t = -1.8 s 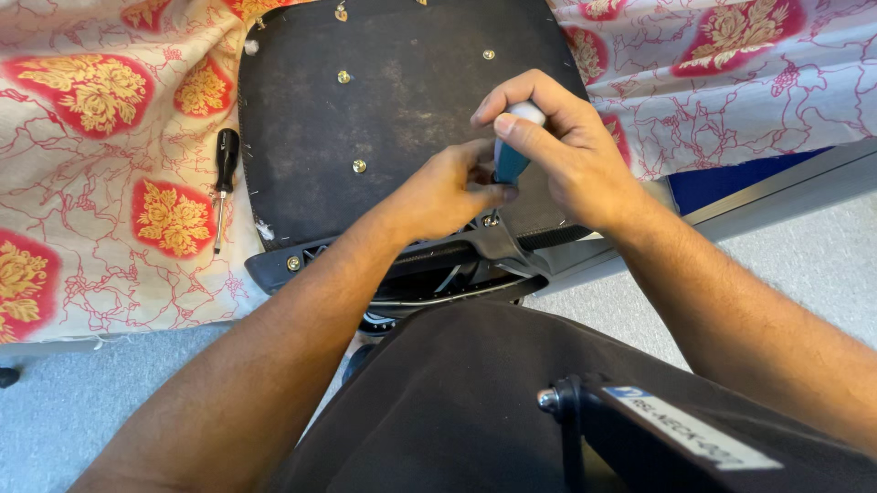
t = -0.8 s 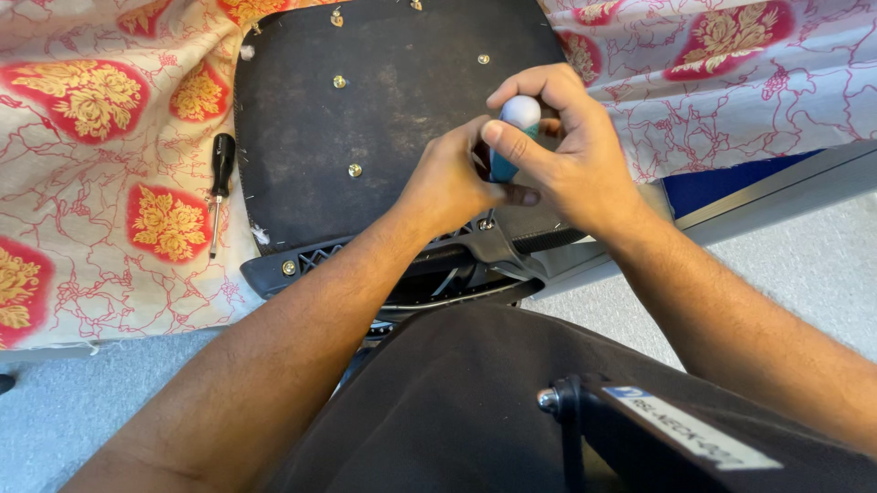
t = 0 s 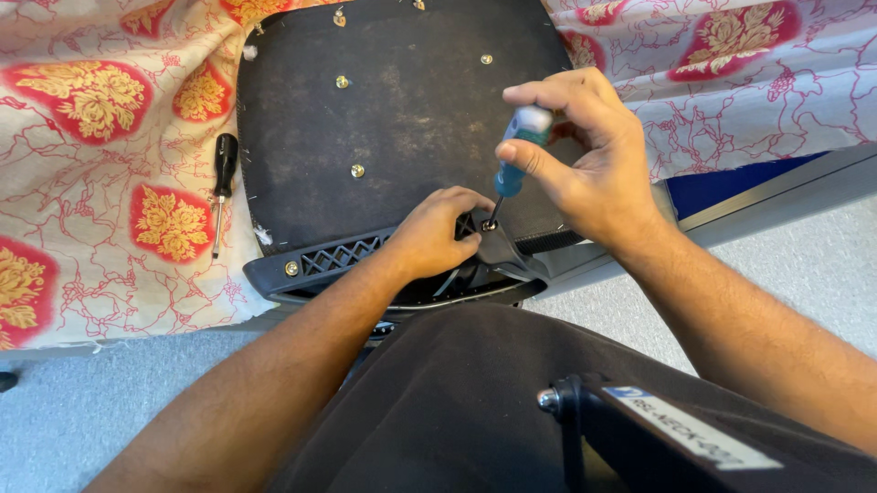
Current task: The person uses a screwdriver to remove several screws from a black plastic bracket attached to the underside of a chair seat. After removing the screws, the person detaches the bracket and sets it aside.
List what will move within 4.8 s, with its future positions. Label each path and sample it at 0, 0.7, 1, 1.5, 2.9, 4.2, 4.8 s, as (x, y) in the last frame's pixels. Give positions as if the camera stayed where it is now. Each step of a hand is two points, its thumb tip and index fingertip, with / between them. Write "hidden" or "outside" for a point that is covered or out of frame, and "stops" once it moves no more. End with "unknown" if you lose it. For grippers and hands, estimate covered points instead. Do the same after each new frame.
right hand: (510, 152)/(514, 103) (501, 145)/(519, 92) (497, 160)/(511, 108) (533, 135)/(526, 103) (545, 127)/(528, 97) (506, 139)/(512, 88) (506, 151)/(521, 91)

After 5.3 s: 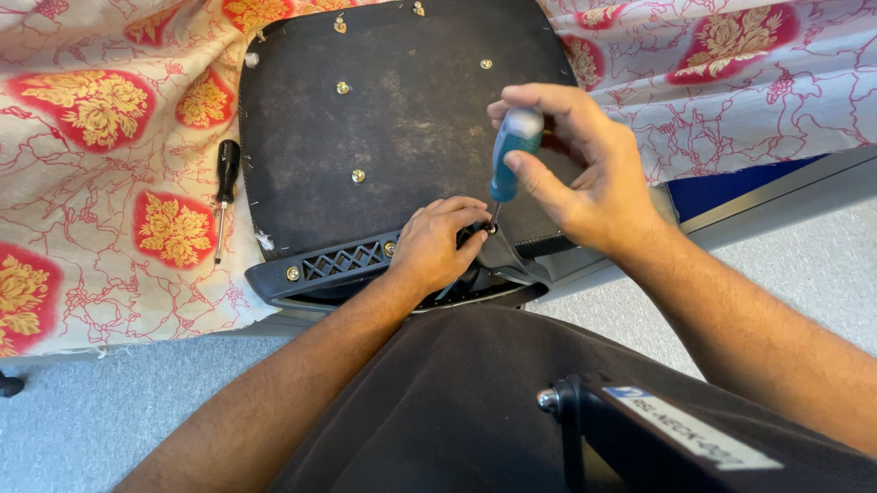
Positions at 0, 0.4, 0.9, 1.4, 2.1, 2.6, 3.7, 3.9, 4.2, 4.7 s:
teal and white screwdriver: (506, 171) (510, 175) (514, 174) (514, 168) (520, 169) (518, 169) (589, 218) stops
left hand: (483, 239)/(485, 223) (485, 235)/(487, 222) (484, 237)/(486, 226) (484, 236)/(486, 225) (485, 237)/(487, 225) (486, 238)/(488, 226) (496, 235)/(491, 227) (498, 235)/(492, 220) stops
right hand: (513, 164)/(513, 103) (530, 163)/(517, 121) (505, 174)/(521, 113) (532, 156)/(527, 104) (535, 150)/(526, 101) (512, 156)/(526, 97) (538, 194)/(560, 150) (534, 190)/(556, 148) stops

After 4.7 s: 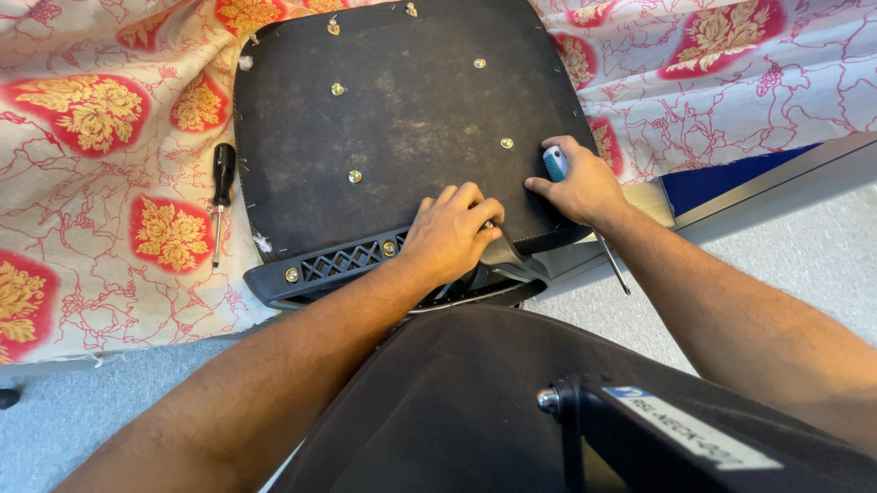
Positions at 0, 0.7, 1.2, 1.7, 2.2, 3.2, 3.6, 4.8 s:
left hand: (501, 234)/(497, 225) (497, 233)/(494, 224) (499, 233)/(495, 224) (498, 234)/(496, 225) (499, 232)/(498, 224) (499, 235)/(499, 217) (497, 235)/(496, 206) (500, 236)/(496, 227)

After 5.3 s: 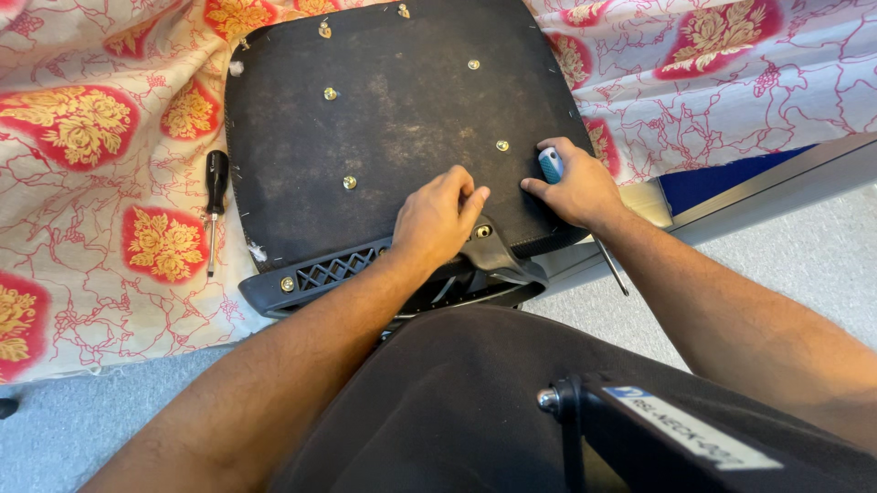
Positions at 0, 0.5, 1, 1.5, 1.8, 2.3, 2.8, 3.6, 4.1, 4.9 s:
teal and white screwdriver: (584, 216) (585, 219) (554, 206) (434, 205) (422, 207) (423, 204) (412, 208) (419, 218) (404, 217) (393, 205)
brass screw: (471, 200) (457, 175) (457, 175) hidden hidden hidden hidden hidden hidden hidden
brass screw: (385, 256) (385, 256) (385, 256) (385, 256) (385, 256) (381, 257) (380, 264) (371, 266) (359, 266) (354, 266)
left hand: (484, 195)/(464, 202) (437, 158)/(427, 161) (367, 233)/(364, 225) (402, 255)/(402, 238) (405, 252)/(405, 238) (407, 252)/(404, 238) (412, 248)/(422, 221) (427, 253)/(427, 224) (427, 241)/(442, 216) (420, 237)/(422, 200)
right hand: (525, 187)/(545, 147) (526, 189)/(546, 149) (523, 143)/(522, 128) (453, 109)/(436, 161) (440, 130)/(425, 167) (436, 131)/(421, 169) (408, 156)/(403, 198) (414, 153)/(416, 216) (416, 121)/(427, 200) (394, 127)/(400, 166)

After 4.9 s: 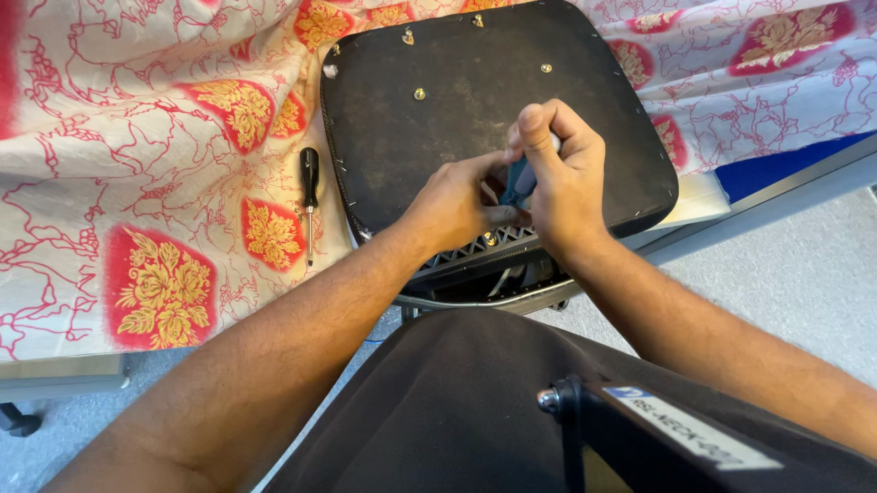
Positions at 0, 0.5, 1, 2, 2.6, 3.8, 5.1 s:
left hand: (513, 221)/(511, 187) (511, 220)/(499, 186) (517, 220)/(501, 182) (519, 209)/(506, 185) (485, 250)/(485, 207) (487, 267)/(481, 220) (487, 266)/(481, 221)
right hand: (533, 112)/(521, 150) (518, 124)/(504, 161) (489, 145)/(487, 144) (517, 165)/(529, 119) (516, 155)/(522, 111) (537, 153)/(535, 119) (522, 159)/(538, 113)

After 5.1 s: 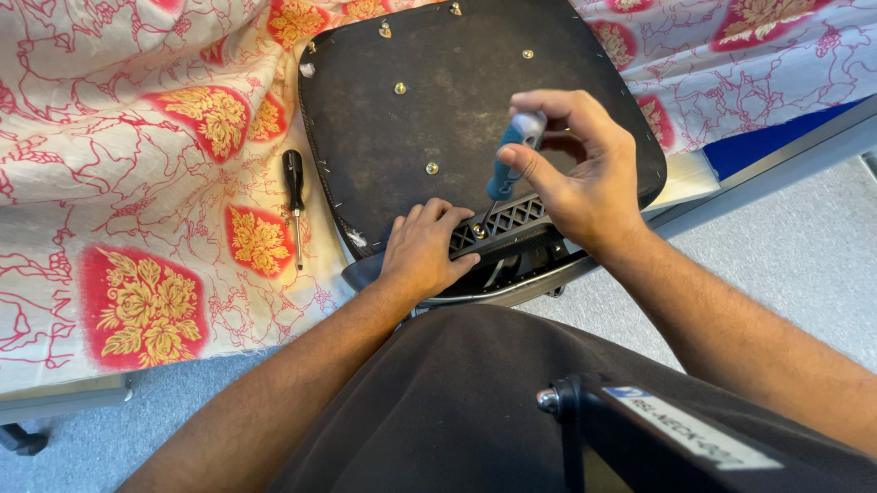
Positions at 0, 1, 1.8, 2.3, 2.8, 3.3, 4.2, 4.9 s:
left hand: (476, 263)/(468, 218) (475, 264)/(469, 218) (481, 252)/(469, 216) (481, 252)/(471, 217) (483, 251)/(471, 216) (483, 250)/(471, 216) (482, 248)/(474, 217) (476, 239)/(480, 226)
right hand: (501, 155)/(513, 106) (497, 161)/(509, 115) (509, 164)/(521, 116) (514, 152)/(525, 101) (531, 153)/(522, 120) (511, 157)/(518, 114) (524, 156)/(533, 107) (508, 160)/(517, 114)

